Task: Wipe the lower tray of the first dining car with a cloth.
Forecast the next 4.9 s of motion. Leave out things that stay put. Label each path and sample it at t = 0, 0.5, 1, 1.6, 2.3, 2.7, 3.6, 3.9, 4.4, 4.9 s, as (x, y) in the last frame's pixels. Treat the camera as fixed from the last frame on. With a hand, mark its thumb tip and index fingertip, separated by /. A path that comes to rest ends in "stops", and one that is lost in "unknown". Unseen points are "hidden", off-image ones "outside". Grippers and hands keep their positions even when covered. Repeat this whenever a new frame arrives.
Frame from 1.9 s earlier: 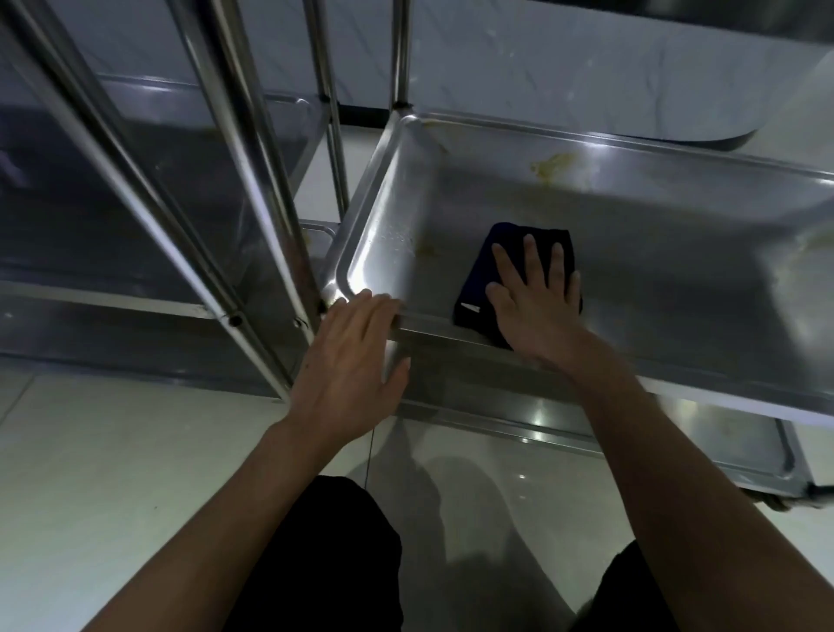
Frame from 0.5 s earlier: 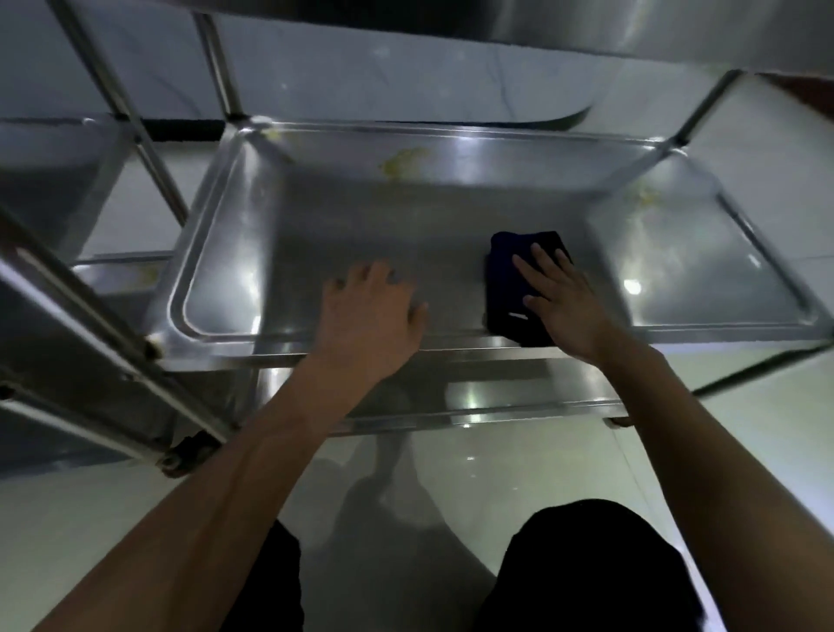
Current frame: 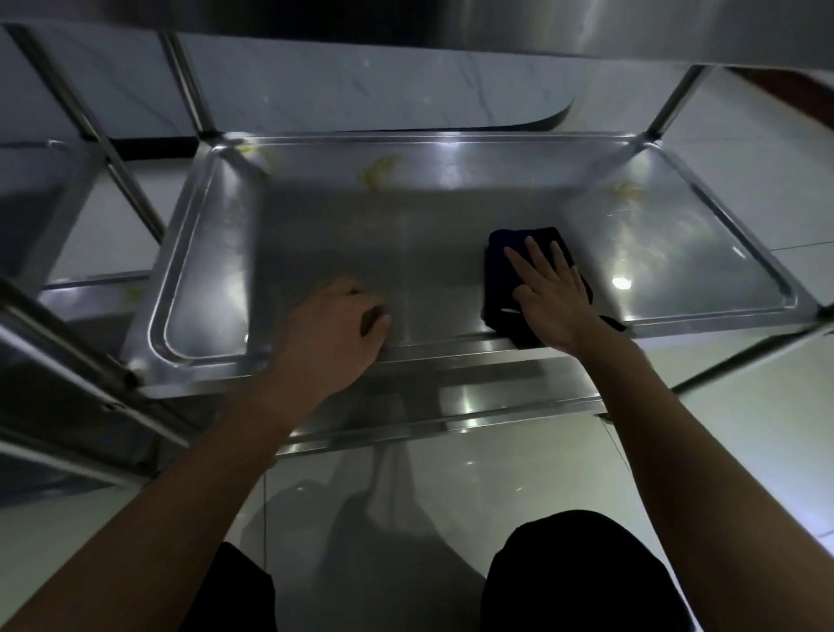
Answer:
purple cloth: (532, 283) (345, 257) (194, 260) (428, 236) (518, 240) (382, 238) (358, 291) (376, 315) (314, 322) (222, 310)
left hand: (384, 316)/(377, 304) (255, 325)/(243, 326) (223, 348)/(208, 349) (362, 282)/(342, 278) (368, 289)/(347, 273) (275, 298)/(267, 308) (270, 338)/(245, 319) (267, 336)/(245, 325) (203, 386)/(192, 383) (167, 393)/(167, 393)
right hand: (519, 287)/(512, 247) (320, 266)/(309, 230) (168, 270)/(148, 236) (419, 241)/(413, 208) (499, 243)/(499, 211) (361, 243)/(357, 212) (347, 303)/(334, 261) (358, 330)/(351, 286) (283, 338)/(284, 290) (196, 330)/(180, 286)

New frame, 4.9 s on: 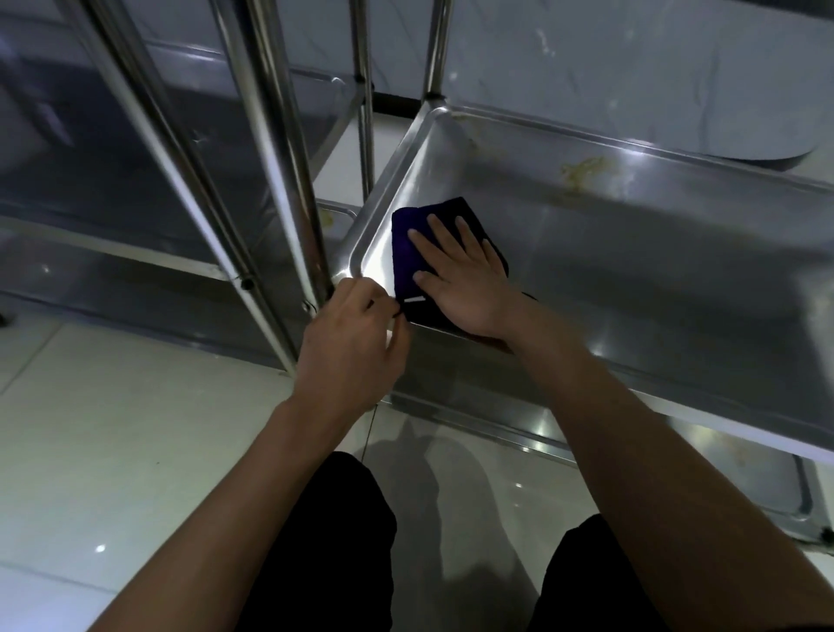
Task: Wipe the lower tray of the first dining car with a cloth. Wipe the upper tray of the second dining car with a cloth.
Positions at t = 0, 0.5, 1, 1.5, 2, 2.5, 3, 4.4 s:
purple cloth: (440, 259) (508, 263) (535, 272) (586, 284) (708, 308) outside hidden hidden
left hand: (395, 315)/(391, 315) (456, 305)/(447, 303) (476, 303)/(473, 305) (526, 294)/(518, 287) (607, 298)/(597, 285) (745, 345)/(711, 336) unknown
right hand: (418, 270)/(414, 226) (499, 273)/(494, 231) (514, 287)/(529, 237) (548, 297)/(570, 246) (700, 311)/(714, 274) outside unknown

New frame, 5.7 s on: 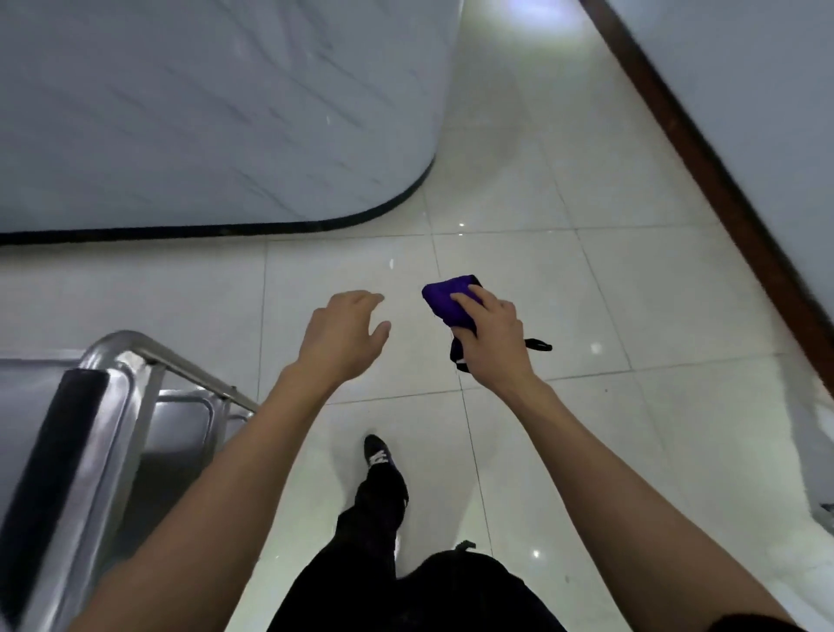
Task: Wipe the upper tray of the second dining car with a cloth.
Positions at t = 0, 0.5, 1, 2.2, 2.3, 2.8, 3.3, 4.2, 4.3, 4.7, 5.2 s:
purple cloth: (457, 310) (346, 154) (210, 93) outside outside (19, 318) (41, 362) (74, 420) (91, 421) (98, 422) (100, 426)
left hand: (386, 322)/(377, 294) (278, 176)/(264, 162) (180, 131)/(159, 130) outside outside (90, 300)/(95, 324) (108, 334)/(109, 355) (157, 399)/(154, 415) (156, 398)/(154, 410) (159, 400)/(168, 405) (172, 396)/(174, 409)
right hand: (461, 327)/(458, 295) (353, 166)/(343, 145) (221, 100)/(199, 81) outside outside (24, 305)/(12, 330) (46, 351)/(32, 375) (82, 412)/(59, 433) (96, 414)/(79, 436) (101, 413)/(93, 439) (100, 421)/(93, 444)

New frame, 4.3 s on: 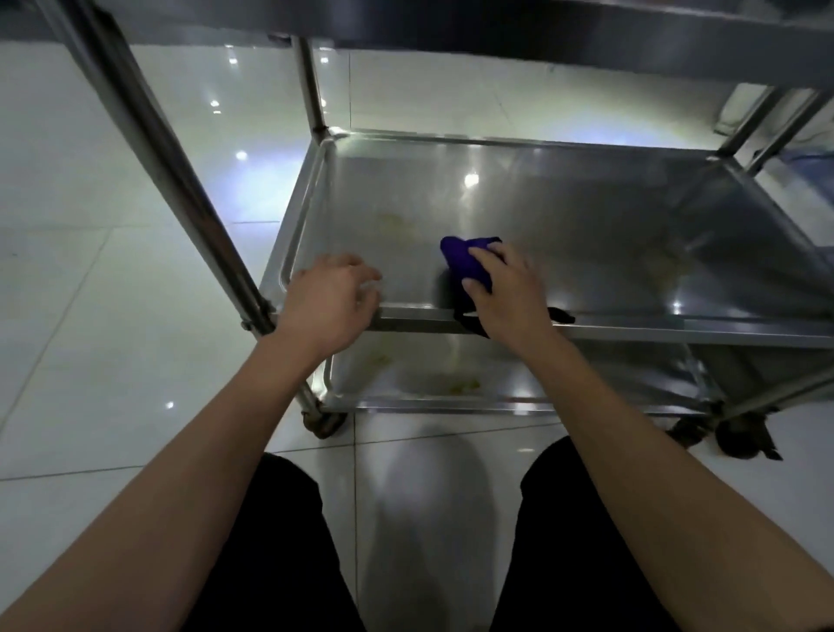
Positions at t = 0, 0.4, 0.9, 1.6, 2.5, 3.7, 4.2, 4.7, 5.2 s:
purple cloth: (473, 271) (469, 280) (466, 280) (384, 275) (467, 273) (423, 271) (343, 269) (269, 261) (323, 259)
left hand: (373, 289)/(378, 282) (376, 298)/(372, 307) (351, 301)/(350, 288) (324, 313)/(322, 321) (419, 302)/(417, 299) (314, 335)/(313, 325) (247, 349)/(250, 321) (247, 352)/(247, 317) (265, 363)/(254, 331)
right hand: (468, 277)/(475, 247) (465, 285)/(464, 259) (463, 277)/(461, 254) (360, 285)/(353, 248) (463, 282)/(453, 248) (401, 285)/(398, 247) (319, 281)/(315, 243) (243, 271)/(238, 235) (301, 267)/(298, 232)

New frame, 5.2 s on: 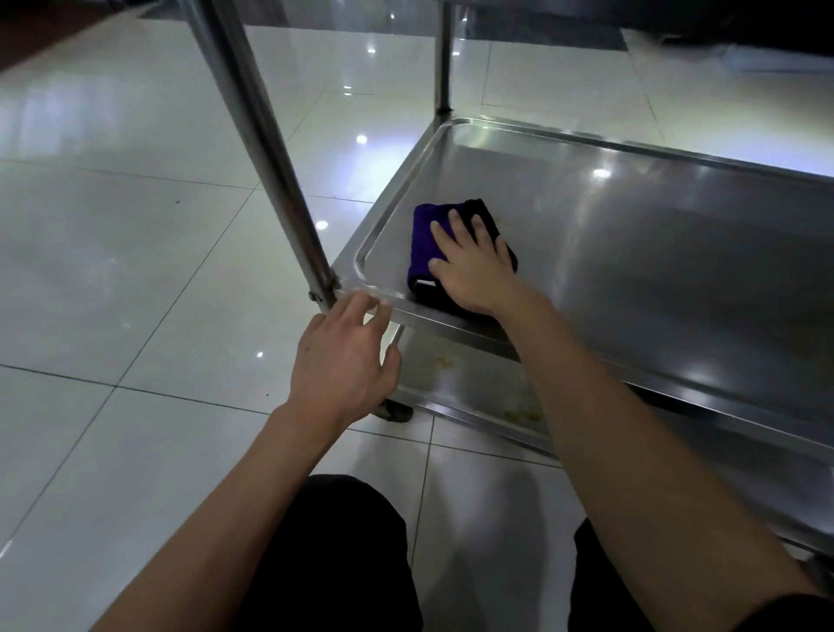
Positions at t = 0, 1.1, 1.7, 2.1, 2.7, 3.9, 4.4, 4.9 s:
purple cloth: (456, 251) (736, 337) (795, 337) (663, 286) (475, 229) (784, 298) (706, 346) (660, 336)
left hand: (384, 349)/(379, 313) (561, 332)/(535, 332) (585, 333)/(556, 316) (568, 339)/(532, 309) (526, 340)/(491, 296) (643, 338)/(598, 319) (620, 335)/(585, 301) (575, 322)/(539, 304)
right hand: (434, 256)/(436, 220) (726, 335)/(726, 291) (798, 333)/(779, 286) (640, 285)/(644, 246) (454, 230)/(449, 199) (764, 289)/(761, 259) (689, 350)/(684, 308) (642, 338)/(642, 297)

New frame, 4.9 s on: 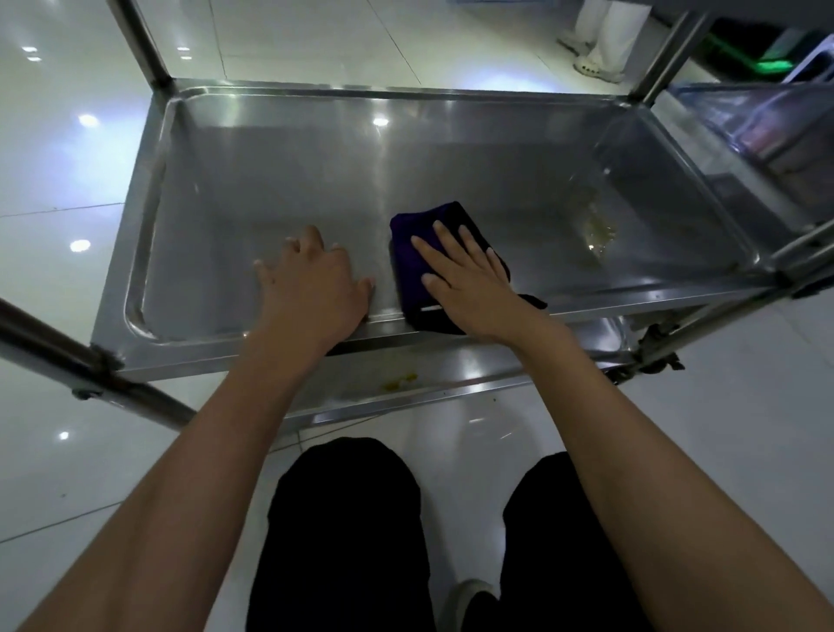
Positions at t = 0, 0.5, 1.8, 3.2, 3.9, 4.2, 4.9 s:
purple cloth: (440, 265) (444, 264) (522, 246) (664, 227) (696, 227) (634, 220) (530, 207)
left hand: (365, 279)/(330, 272) (405, 287)/(398, 284) (509, 275)/(496, 282) (592, 261)/(577, 253) (592, 266)/(579, 253) (555, 252)/(532, 239) (529, 255)/(510, 248)
right hand: (427, 272)/(416, 234) (445, 267)/(435, 229) (528, 251)/(504, 223) (654, 226)/(640, 196) (679, 222)/(668, 193) (616, 218)/(604, 184) (521, 209)/(506, 177)

